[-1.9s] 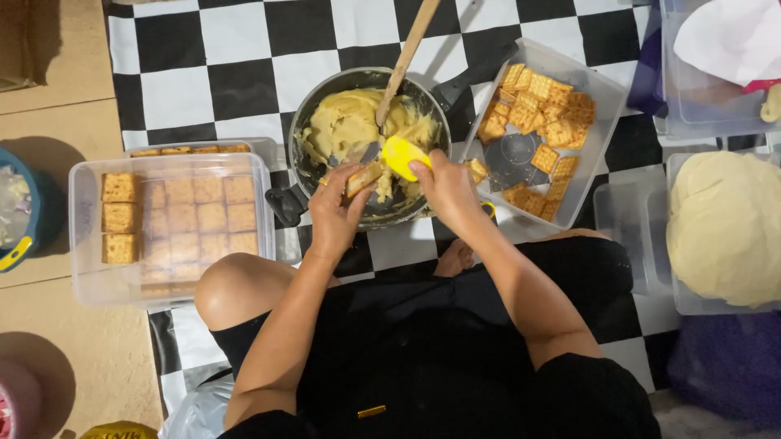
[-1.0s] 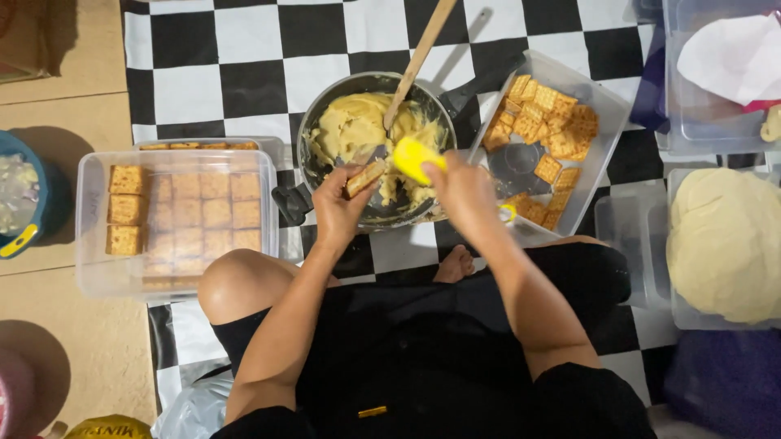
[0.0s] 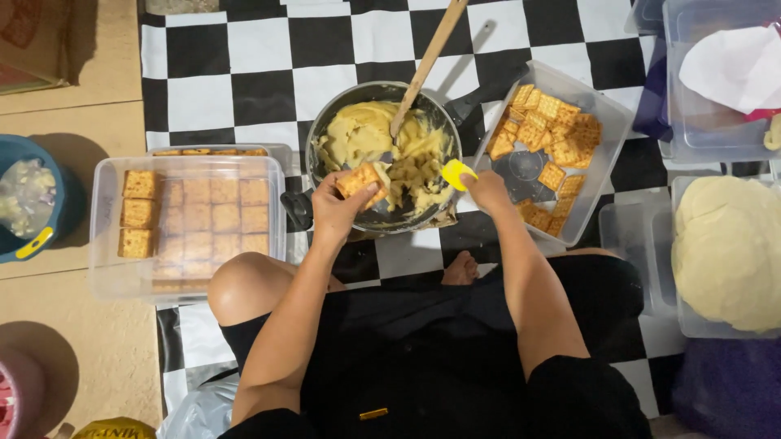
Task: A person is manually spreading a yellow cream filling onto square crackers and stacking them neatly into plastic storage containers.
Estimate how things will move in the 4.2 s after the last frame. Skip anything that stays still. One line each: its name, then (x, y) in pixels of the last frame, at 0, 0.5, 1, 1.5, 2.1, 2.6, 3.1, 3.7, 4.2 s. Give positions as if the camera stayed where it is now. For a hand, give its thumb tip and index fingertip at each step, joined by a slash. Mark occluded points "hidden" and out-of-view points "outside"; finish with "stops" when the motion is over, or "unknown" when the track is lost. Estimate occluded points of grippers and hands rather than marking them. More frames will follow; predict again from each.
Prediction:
yellow spatula: (460, 176) (410, 177) (408, 181) (452, 173) (411, 172) (409, 175) (453, 177) (406, 176) (408, 180)
left hand: (377, 186)/(358, 176) (382, 196)/(371, 181) (384, 196)/(376, 179) (382, 188)/(361, 171) (382, 194)/(368, 176) (380, 194)/(371, 178) (374, 191)/(354, 180) (382, 198)/(372, 182) (385, 195)/(371, 181)
right hand: (464, 175)/(476, 184) (410, 180)/(430, 192) (410, 184)/(429, 194) (462, 174)/(466, 185) (413, 176)/(434, 182) (410, 178)/(428, 185) (458, 178)/(468, 186) (408, 179)/(424, 191) (412, 183)/(428, 192)

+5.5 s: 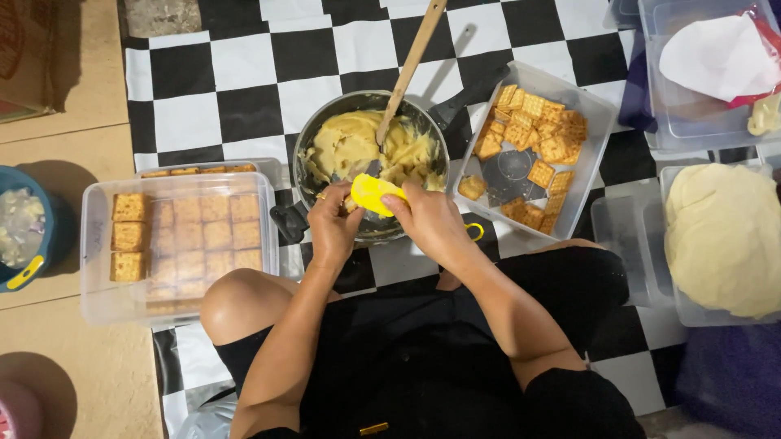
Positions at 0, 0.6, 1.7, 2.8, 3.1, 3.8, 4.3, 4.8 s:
yellow spatula: (381, 196) (440, 166) (395, 185) (414, 160) (386, 170) (378, 178) (411, 163) (411, 164)
cream-filled cracker sandwich: (351, 201) (360, 192) (361, 196) (340, 184) (340, 188) (343, 192) stops
left hand: (366, 200)/(357, 187) (373, 195)/(355, 184) (372, 203)/(362, 186) (325, 179)/(338, 179) (331, 188)/(334, 178) (334, 190)/(337, 182) (362, 203)/(344, 179) (365, 206)/(346, 187)
right hand: (385, 199)/(409, 206) (444, 166)/(455, 174) (398, 187)/(417, 199) (420, 168)/(422, 181) (396, 186)/(400, 197) (388, 192)/(397, 201) (418, 178)/(418, 192) (422, 176)/(421, 194)

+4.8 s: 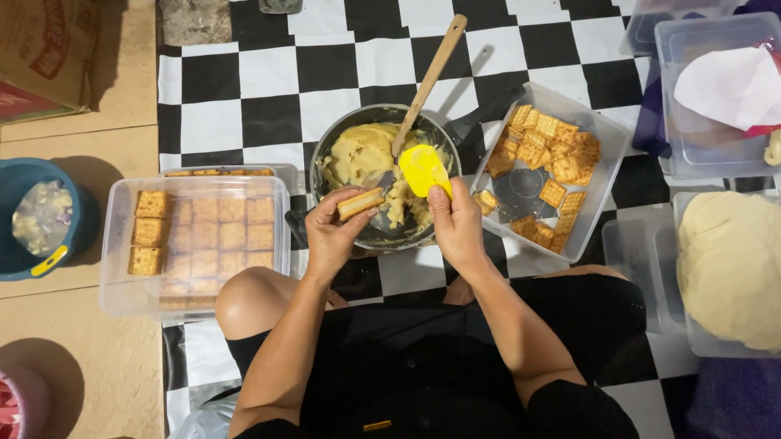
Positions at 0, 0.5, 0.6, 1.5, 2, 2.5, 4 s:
yellow spatula: (427, 174) (416, 181) (413, 181) (374, 190) (374, 205) (405, 190) (409, 188)
cream-filled cracker sandwich: (360, 204) (341, 196) (345, 196) (360, 201) (347, 194) (351, 190) (363, 198)
left hand: (381, 213)/(363, 194) (362, 198)/(345, 187) (366, 200)/(346, 184) (369, 204)/(356, 183) (355, 200)/(343, 181) (360, 196)/(346, 181) (375, 210)/(358, 190)
right hand: (437, 186)/(435, 203) (425, 193)/(426, 207) (423, 197)/(427, 195) (392, 218)/(383, 194) (406, 231)/(388, 207) (416, 207)/(419, 202) (418, 195)/(426, 210)

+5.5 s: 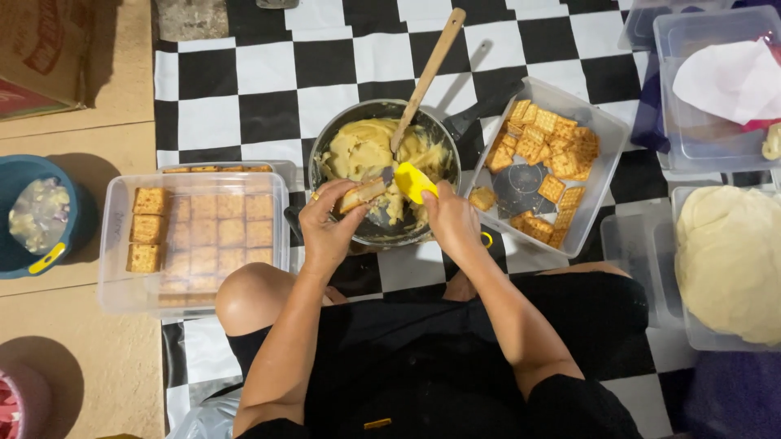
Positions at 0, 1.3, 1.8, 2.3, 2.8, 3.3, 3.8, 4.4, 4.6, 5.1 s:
yellow spatula: (417, 185) (437, 180) (416, 185) (419, 189) (414, 191) (420, 188) (438, 190) (592, 101) (585, 104) (585, 104)
cream-filled cracker sandwich: (362, 195) (166, 269) (167, 283) (162, 297) (152, 300) (159, 291) (164, 279) stops
left hand: (372, 204)/(357, 187) (172, 273)/(170, 275) (181, 279)/(170, 291) (174, 263)/(139, 283) (186, 257)/(172, 266) (201, 273)/(202, 276) (195, 271)/(203, 275) (497, 199)/(500, 193) (496, 199)/(495, 199) (549, 205)/(555, 201)
right hand: (423, 194)/(437, 199) (448, 189)/(461, 188) (427, 192)/(439, 190) (429, 197)/(442, 194) (425, 197)/(438, 195) (431, 196)/(446, 195) (447, 196)/(461, 191) (603, 115)/(584, 130) (594, 122)/(576, 132) (595, 114)/(580, 138)

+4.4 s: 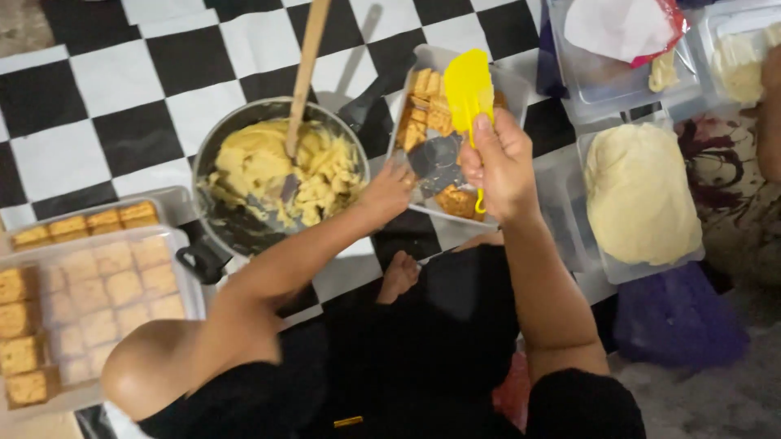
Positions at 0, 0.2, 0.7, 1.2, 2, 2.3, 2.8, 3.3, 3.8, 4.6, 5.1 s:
yellow spatula: (471, 100) (465, 105) (466, 106) (437, 102) (365, 160) (370, 179) (338, 213) (277, 269) (292, 284) (335, 194) (338, 200)
single square cracker: hidden hidden hidden hidden (264, 239) (246, 239) (243, 238) (272, 261) (281, 272) (188, 262) (178, 261)
left hand: (407, 193)/(408, 185) (408, 185)/(407, 185) (456, 183)/(461, 178) (453, 190)/(452, 180) (266, 245)/(260, 237) (243, 245)/(239, 234) (234, 248)/(235, 229) (247, 264)/(262, 246) (248, 271)/(268, 258) (156, 281)/(170, 262) (145, 281)/(160, 259)
right hand: (485, 114)/(470, 131) (477, 123)/(463, 134) (476, 116)/(468, 141) (452, 118)/(447, 134) (378, 156)/(381, 156) (384, 177)/(390, 181) (341, 209)/(341, 207) (304, 268)/(288, 259) (317, 283)/(310, 272) (343, 189)/(354, 185) (339, 197)/(348, 192)

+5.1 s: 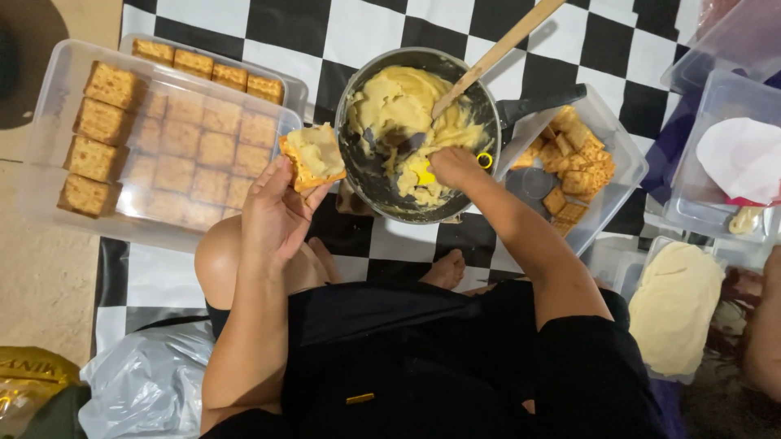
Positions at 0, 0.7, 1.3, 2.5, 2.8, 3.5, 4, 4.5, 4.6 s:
yellow spatula: (426, 172) (397, 172) (384, 193) (422, 166) (405, 161) (387, 154) (364, 146) (383, 175) (382, 189)
single square cracker: (314, 157) (319, 155) (352, 160) (326, 165) (324, 164) (316, 165) (310, 158) (344, 170) (343, 176)
left hand: (280, 160)/(296, 146) (288, 156)/(305, 142) (331, 165)/(347, 148) (293, 174)/(308, 158) (283, 172)/(300, 159) (276, 170)/(295, 155) (272, 166)/(290, 147) (309, 172)/(326, 153) (316, 176)/(332, 155)
right hand: (431, 170)/(438, 169) (405, 167)/(406, 176) (412, 212)/(402, 196) (432, 172)/(444, 171) (420, 163)/(431, 155) (401, 169)/(407, 163) (370, 150)/(370, 158) (404, 181)/(397, 170) (405, 190)/(396, 178)

